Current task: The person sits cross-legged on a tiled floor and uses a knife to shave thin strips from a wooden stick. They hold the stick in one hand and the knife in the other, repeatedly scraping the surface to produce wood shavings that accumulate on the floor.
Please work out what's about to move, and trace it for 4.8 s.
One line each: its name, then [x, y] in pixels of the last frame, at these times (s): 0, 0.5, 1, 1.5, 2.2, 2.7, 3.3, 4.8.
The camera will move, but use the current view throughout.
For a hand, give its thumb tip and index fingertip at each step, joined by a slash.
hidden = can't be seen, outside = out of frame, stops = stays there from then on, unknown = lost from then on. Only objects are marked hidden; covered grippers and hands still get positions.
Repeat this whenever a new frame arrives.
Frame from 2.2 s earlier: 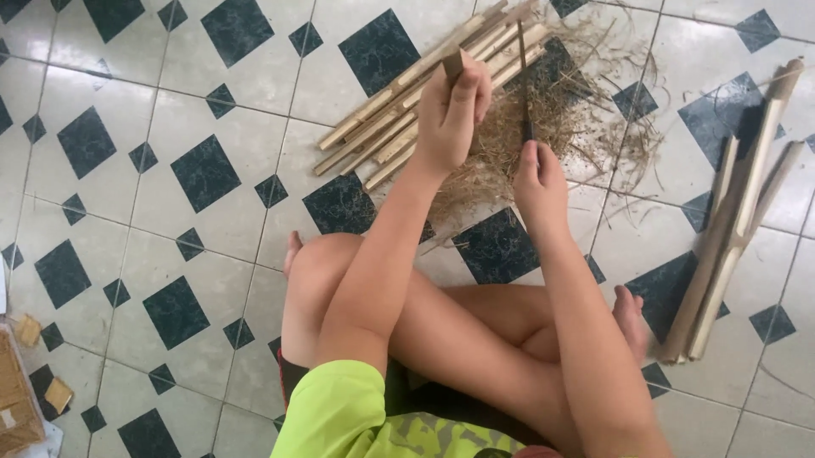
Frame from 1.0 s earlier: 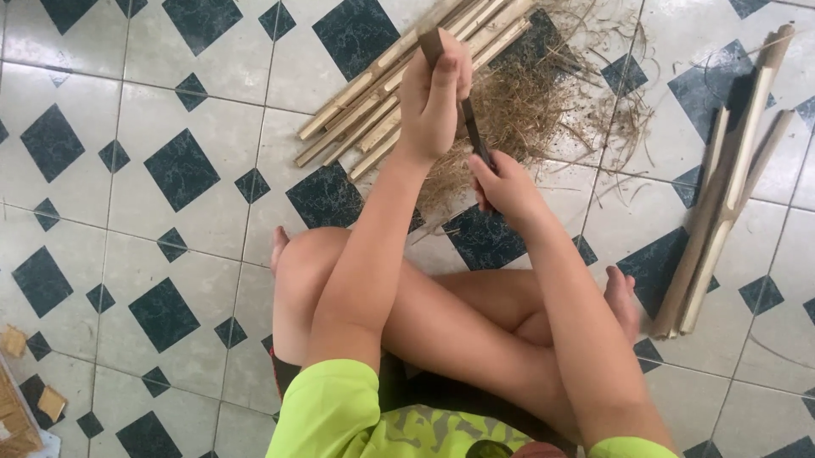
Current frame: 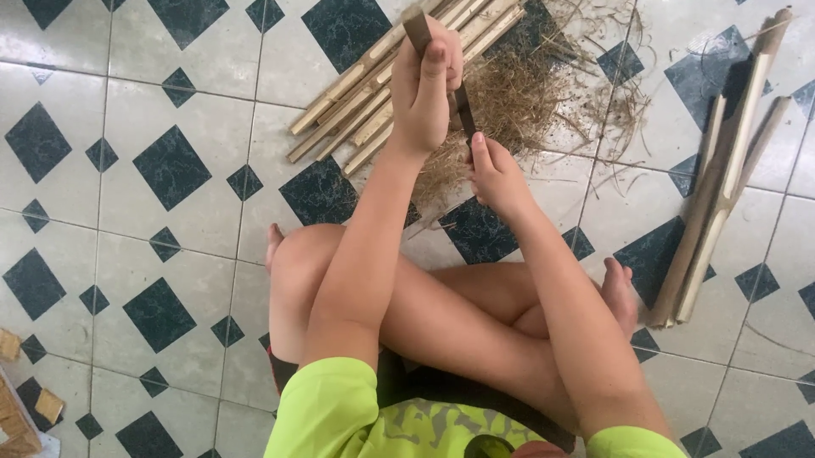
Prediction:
brown bamboo stick: [420, 37] [421, 37] [424, 39] [412, 41] [458, 54] [422, 93] [406, 84] [424, 38]
black-handled knife: [466, 117] [469, 115] [468, 117] [463, 119] [473, 155] [464, 132] [485, 132] [467, 115]
left hand: [440, 48]/[455, 69] [434, 53]/[455, 71] [438, 59]/[457, 75] [427, 61]/[450, 76] [465, 79]/[478, 99] [371, 44]/[402, 65] [336, 47]/[381, 56] [440, 34]/[458, 41]
right hand: [475, 132]/[470, 164] [477, 131]/[472, 164] [477, 130]/[461, 162] [463, 141]/[464, 168] [467, 158]/[473, 189] [465, 154]/[471, 183] [481, 143]/[482, 173] [471, 138]/[465, 164]

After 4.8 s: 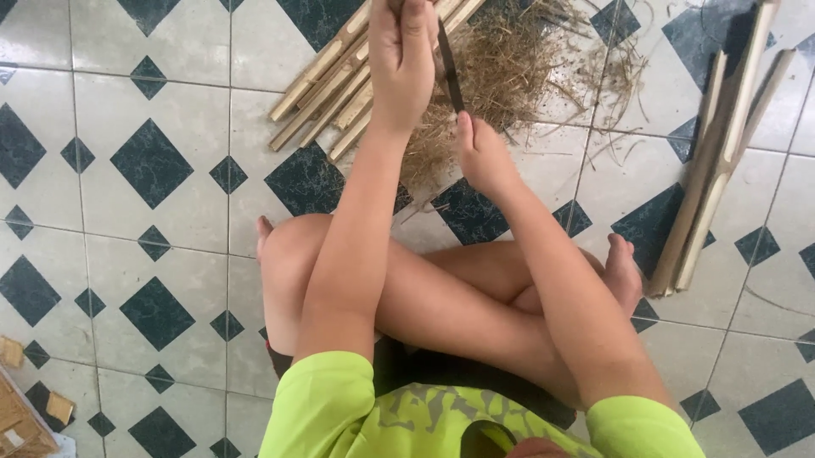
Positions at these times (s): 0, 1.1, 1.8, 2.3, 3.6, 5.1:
brown bamboo stick: [399, 6] outside [375, 20] [380, 41] [389, 46] [447, 48]
black-handled knife: [455, 89] [458, 98] [449, 81] [454, 96] [455, 92] [461, 124]
left hand: [415, 1]/[436, 7] [427, 8]/[451, 14] [400, 27]/[421, 55] [361, 21]/[395, 46] [399, 27]/[399, 66] [486, 54]/[454, 92]
right hand: [460, 114]/[455, 142] [462, 122]/[465, 155] [455, 107]/[458, 143] [458, 121]/[469, 154] [460, 114]/[468, 148] [459, 131]/[474, 167]

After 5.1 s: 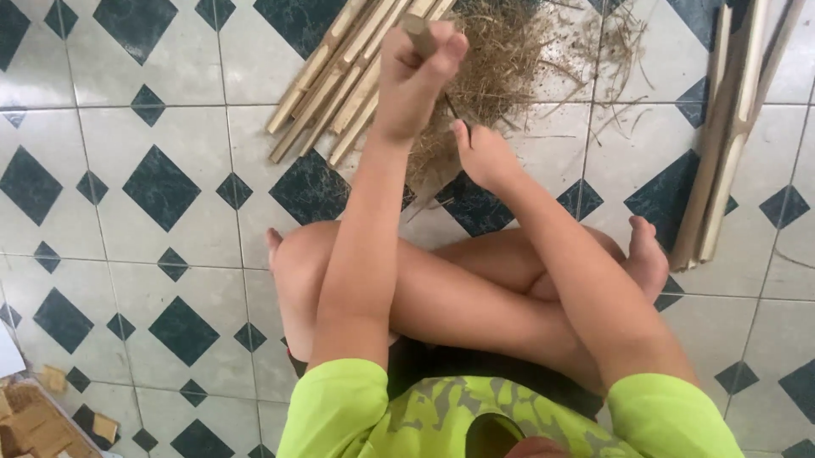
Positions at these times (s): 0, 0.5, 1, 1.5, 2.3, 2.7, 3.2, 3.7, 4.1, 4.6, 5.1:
brown bamboo stick: [423, 42] [370, 25] [357, 24] [355, 21] stops
black-handled knife: [455, 114] [442, 90] [439, 86] stops
left hand: [462, 43]/[436, 85] [405, 18]/[401, 68] [388, 12]/[392, 63] [389, 11]/[389, 64] stops
right hand: [453, 122]/[472, 157] [454, 107]/[459, 142] [452, 107]/[451, 140] [452, 107]/[450, 140] [452, 106]/[450, 140] [452, 106]/[450, 142] [450, 107]/[448, 150] stops

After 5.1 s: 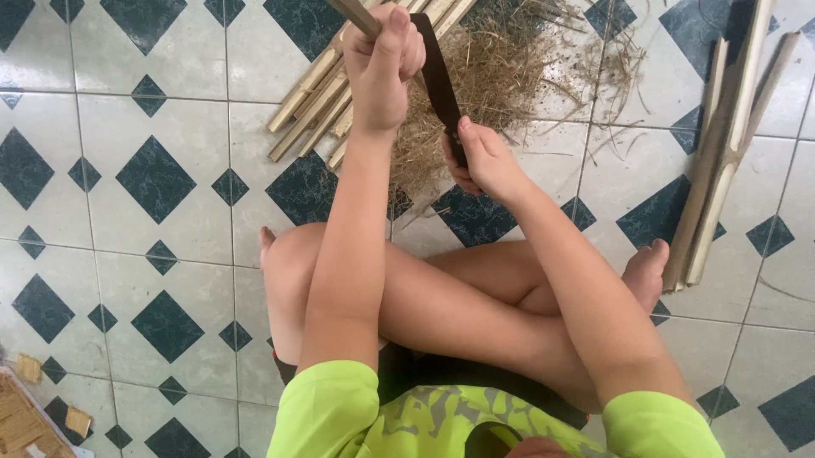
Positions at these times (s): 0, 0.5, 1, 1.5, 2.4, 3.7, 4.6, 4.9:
brown bamboo stick: [367, 23] [364, 24] [357, 25] [405, 38] [366, 22] [368, 21] [365, 19] [357, 23]
black-handled knife: [442, 94] [439, 96] [440, 99] [453, 112] [443, 102] [433, 94] [435, 99] [440, 108]
left hand: [400, 17]/[396, 65] [396, 15]/[393, 63] [387, 16]/[389, 64] [441, 33]/[427, 81] [392, 23]/[412, 46] [381, 9]/[406, 16] [370, 7]/[393, 3] [359, 6]/[386, 9]
right hand: [455, 120]/[452, 162] [452, 121]/[449, 161] [449, 123]/[459, 157] [457, 132]/[474, 165] [453, 123]/[458, 158] [447, 128]/[444, 157] [447, 130]/[441, 165] [445, 134]/[451, 161]

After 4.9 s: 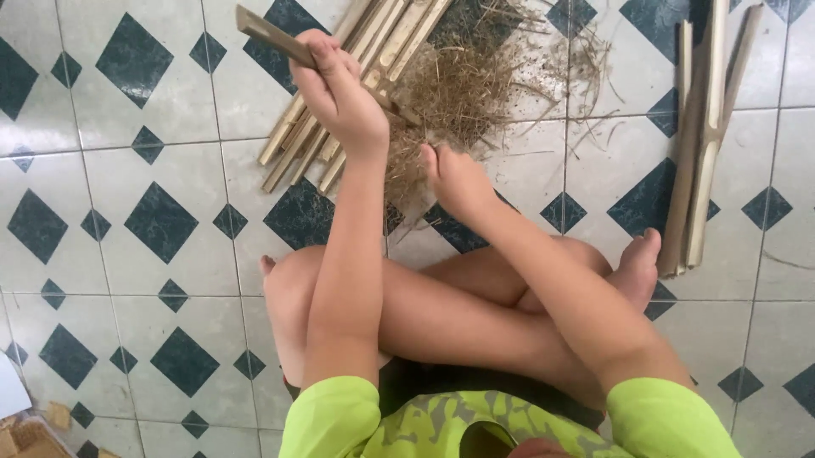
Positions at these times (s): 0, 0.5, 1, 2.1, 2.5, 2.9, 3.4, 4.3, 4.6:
brown bamboo stick: [316, 61] [321, 64] [316, 66] [342, 85] [356, 88] [348, 94] [354, 111] [325, 110] [328, 110]
black-handled knife: [415, 125] [424, 131] [417, 124] [446, 99] [412, 133] [402, 126] [391, 125] [420, 147] [430, 149]
left hand: [315, 47]/[342, 45] [326, 56]/[351, 56] [325, 59]/[350, 56] [281, 66]/[327, 53] [332, 67]/[350, 66] [311, 87]/[369, 108] [267, 72]/[323, 107] [215, 75]/[271, 100] [217, 75]/[273, 98]
right hand: [423, 149]/[434, 173] [433, 145]/[446, 176] [430, 148]/[442, 179] [459, 123]/[463, 155] [422, 151]/[425, 172] [422, 142]/[418, 178] [408, 148]/[420, 183] [426, 163]/[443, 194] [437, 166]/[454, 194]

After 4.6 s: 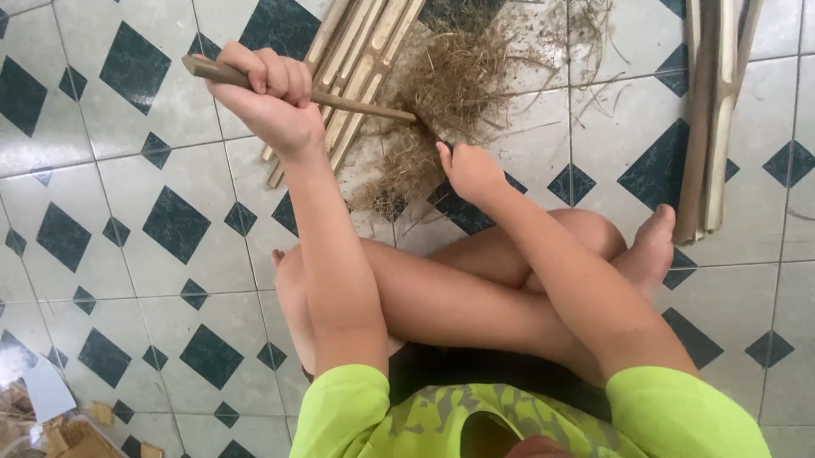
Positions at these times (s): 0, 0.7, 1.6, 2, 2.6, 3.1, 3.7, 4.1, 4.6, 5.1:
brown bamboo stick: [317, 97] [257, 118] [329, 93] [365, 84] [374, 71] [389, 68] [393, 65] [386, 64] stops
black-handled knife: [430, 130] [455, 114] [552, 28] [565, 30] [562, 30] [560, 29] [559, 29] [554, 28] stops
left hand: [204, 72]/[262, 89] [123, 187]/[184, 147] [141, 121]/[200, 155] [195, 102]/[229, 133] [219, 86]/[228, 105] [244, 86]/[249, 104] [246, 88]/[252, 94] [256, 88]/[260, 92] [257, 89]/[261, 94] [263, 89]/[268, 93]
right hand: [438, 146]/[458, 173] [462, 129]/[489, 157] [511, 34]/[512, 14] [529, 56]/[532, 31] [538, 42]/[530, 22] [540, 42]/[531, 23] [538, 36]/[529, 22] [529, 26]/[514, 18] [511, 34]/[513, 40] [501, 45]/[523, 45]

